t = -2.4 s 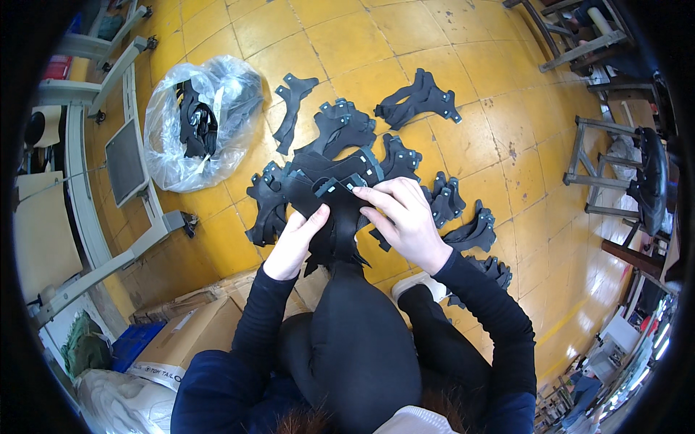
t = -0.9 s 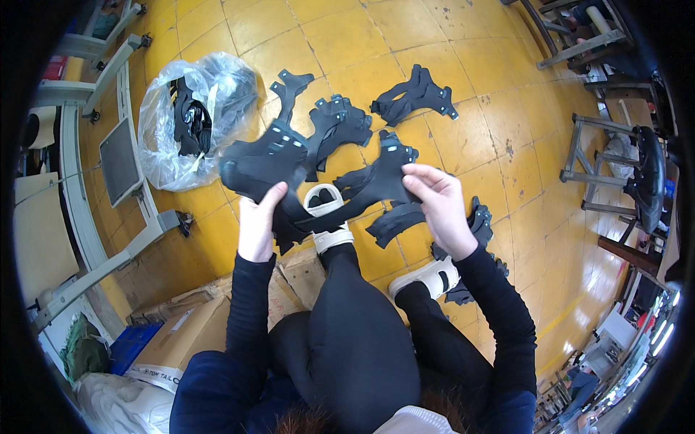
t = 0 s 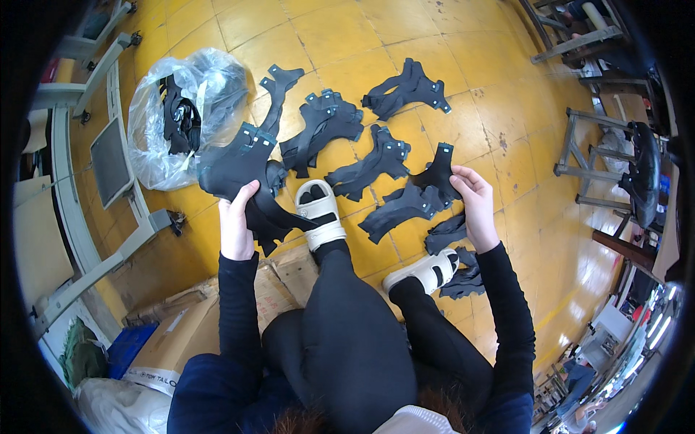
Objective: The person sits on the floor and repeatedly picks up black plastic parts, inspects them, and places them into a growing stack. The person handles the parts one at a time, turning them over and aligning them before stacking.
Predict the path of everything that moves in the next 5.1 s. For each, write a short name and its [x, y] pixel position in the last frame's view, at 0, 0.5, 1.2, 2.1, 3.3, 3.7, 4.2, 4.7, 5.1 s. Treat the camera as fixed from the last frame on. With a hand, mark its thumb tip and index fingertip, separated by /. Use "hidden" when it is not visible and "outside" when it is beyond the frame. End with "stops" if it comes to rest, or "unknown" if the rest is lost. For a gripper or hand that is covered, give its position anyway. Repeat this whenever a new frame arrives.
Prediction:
bunch of flat black parts: [241, 177] [273, 181] [291, 180] [276, 175] [359, 179] [360, 178] [307, 186] [259, 172] [392, 208]
flat black Y-shaped part: [435, 177] [392, 169] hidden hidden hidden hidden hidden hidden hidden
flat black Y-shaped part: [239, 168] [276, 176] [303, 180] [491, 191] hidden hidden hidden hidden hidden
flat black Y-shaped part: hidden hidden hidden [269, 179] [360, 182] [364, 182] [350, 254] [385, 164] hidden
left hand: [252, 185]/[250, 173] [278, 200]/[279, 179] [305, 197]/[303, 180] [291, 194]/[285, 179] [375, 203]/[374, 182] [378, 208]/[380, 186] [308, 203]/[317, 189] [272, 183]/[270, 176] [392, 220]/[399, 192]
right hand: [454, 178]/[451, 169] [412, 175]/[406, 165] [351, 167]/[351, 154] [510, 210]/[512, 205] [420, 175]/[420, 155] [391, 195]/[392, 172] [375, 253]/[376, 249] [410, 177]/[415, 161] [384, 243]/[383, 213]

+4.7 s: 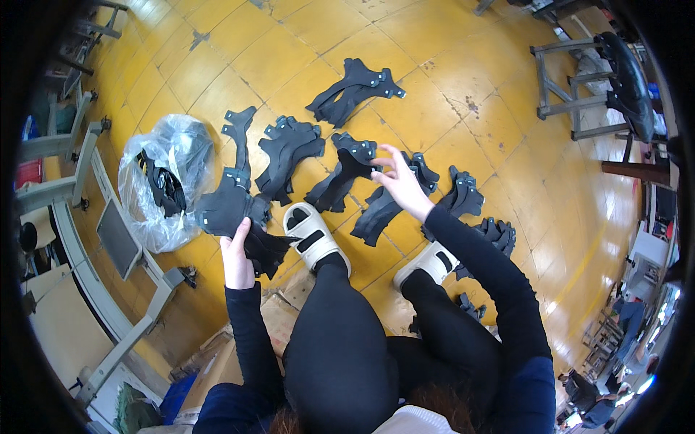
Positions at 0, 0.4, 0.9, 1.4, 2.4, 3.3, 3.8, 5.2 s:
bunch of flat black parts: [233, 215] [348, 213] [555, 319] hidden hidden hidden hidden hidden
dark smartphone: hidden hidden hidden [417, 394] hidden hidden hidden [474, 228]
left hand: [247, 221]/[246, 215] [349, 225]/[354, 195] [351, 266]/[365, 238] [327, 235]/[357, 224] [407, 349]/[417, 324] [393, 363]/[415, 340] [397, 343]/[414, 313] [515, 401]/[536, 297]
right hand: [376, 174]/[379, 156] [350, 248]/[345, 220] [552, 333]/[552, 319] [418, 332]/[422, 327] [491, 376]/[493, 371] [509, 350]/[531, 332] [519, 348]/[539, 328] [535, 426]/[559, 398]

